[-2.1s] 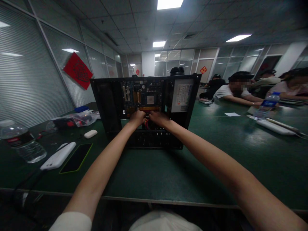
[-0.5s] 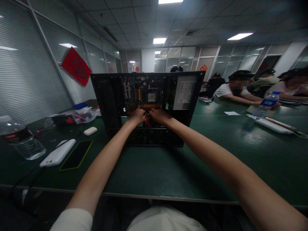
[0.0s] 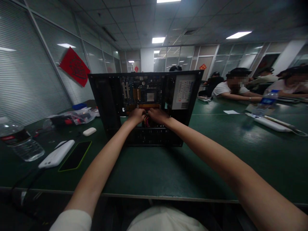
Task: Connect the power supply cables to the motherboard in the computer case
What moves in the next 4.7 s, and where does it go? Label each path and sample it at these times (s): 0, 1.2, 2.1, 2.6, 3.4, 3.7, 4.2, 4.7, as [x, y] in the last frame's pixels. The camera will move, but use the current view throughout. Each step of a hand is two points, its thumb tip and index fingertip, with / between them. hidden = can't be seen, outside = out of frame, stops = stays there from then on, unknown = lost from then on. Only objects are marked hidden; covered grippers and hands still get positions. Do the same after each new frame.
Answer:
right hand: [150, 115]/[149, 114] [150, 114]/[149, 114] [154, 115]/[154, 115] stops

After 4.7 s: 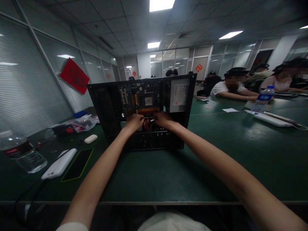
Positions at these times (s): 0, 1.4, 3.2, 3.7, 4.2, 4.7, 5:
black open computer case: [143, 113] [146, 108] [158, 112] [167, 108] stops
left hand: [144, 119]/[146, 119] [132, 139]/[127, 137] [150, 134]/[147, 131] [164, 130]/[164, 126] [163, 130]/[164, 127] [167, 130]/[166, 129] [170, 128]/[168, 128]
right hand: [154, 118]/[154, 120] [160, 134]/[166, 133] [170, 121]/[173, 126] [166, 116]/[172, 121] [169, 114]/[178, 117] [177, 119]/[180, 124] [179, 121]/[179, 122]

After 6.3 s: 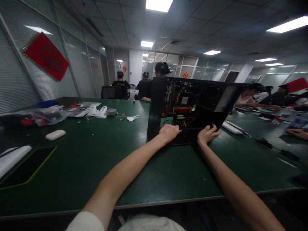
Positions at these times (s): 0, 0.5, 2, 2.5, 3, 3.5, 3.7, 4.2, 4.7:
black open computer case: [189, 110] [178, 113] [151, 112] [151, 114] [149, 117] stops
left hand: [181, 132]/[175, 130] [164, 133]/[158, 131] [135, 139]/[129, 137] [135, 139]/[129, 137] [136, 138]/[130, 136] [135, 138]/[130, 135] [135, 138]/[130, 135] [135, 138]/[129, 136] [134, 139]/[131, 138]
right hand: [208, 127]/[211, 125] [195, 130]/[197, 129] [180, 147]/[182, 134] [184, 160]/[181, 153] [183, 161]/[181, 159] [184, 160]/[181, 159] [184, 159]/[182, 159] [184, 161]/[182, 161] [184, 156]/[180, 153]

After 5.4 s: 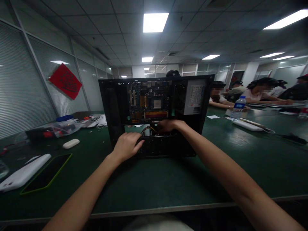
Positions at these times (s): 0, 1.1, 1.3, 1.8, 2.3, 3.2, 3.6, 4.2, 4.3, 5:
multicolored power supply cable bundle: [158, 130] [154, 131] [154, 131] [157, 130] [167, 117] [171, 117] [169, 116] [168, 124] [169, 124] [166, 123]
left hand: [143, 141]/[140, 140] [136, 119]/[133, 120] [133, 120]/[131, 120] [141, 124]/[146, 120] [147, 128]/[153, 119] [158, 114]/[157, 113] [165, 112]/[163, 98] [164, 118]/[167, 93] [163, 118]/[166, 93] [159, 120]/[158, 101]
right hand: [159, 133]/[160, 134] [155, 145]/[155, 142] [156, 144]/[156, 142] [149, 125]/[149, 127] [153, 87]/[154, 93] [163, 82]/[163, 92] [160, 83]/[160, 100] [160, 83]/[148, 97] [161, 84]/[146, 94] [153, 102]/[149, 85]

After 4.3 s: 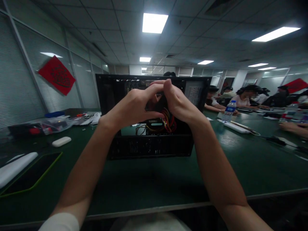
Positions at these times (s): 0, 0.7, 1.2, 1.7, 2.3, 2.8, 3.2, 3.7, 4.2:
multicolored power supply cable bundle: [168, 121] [164, 121] [167, 123] [168, 126] [168, 128] [168, 129] [167, 128] [170, 124] [169, 125]
left hand: [162, 115]/[166, 91] [158, 118]/[157, 99] [155, 117]/[158, 98] [159, 121]/[162, 103] [158, 122]/[162, 106] [156, 121]/[162, 106] [155, 121]/[160, 106] [161, 119]/[162, 99] [160, 122]/[163, 104]
right hand: [163, 79]/[146, 90] [152, 98]/[148, 82] [153, 112]/[145, 83] [157, 117]/[144, 93] [160, 120]/[146, 100] [159, 121]/[147, 106] [156, 121]/[144, 106] [156, 115]/[145, 93] [161, 115]/[146, 96]

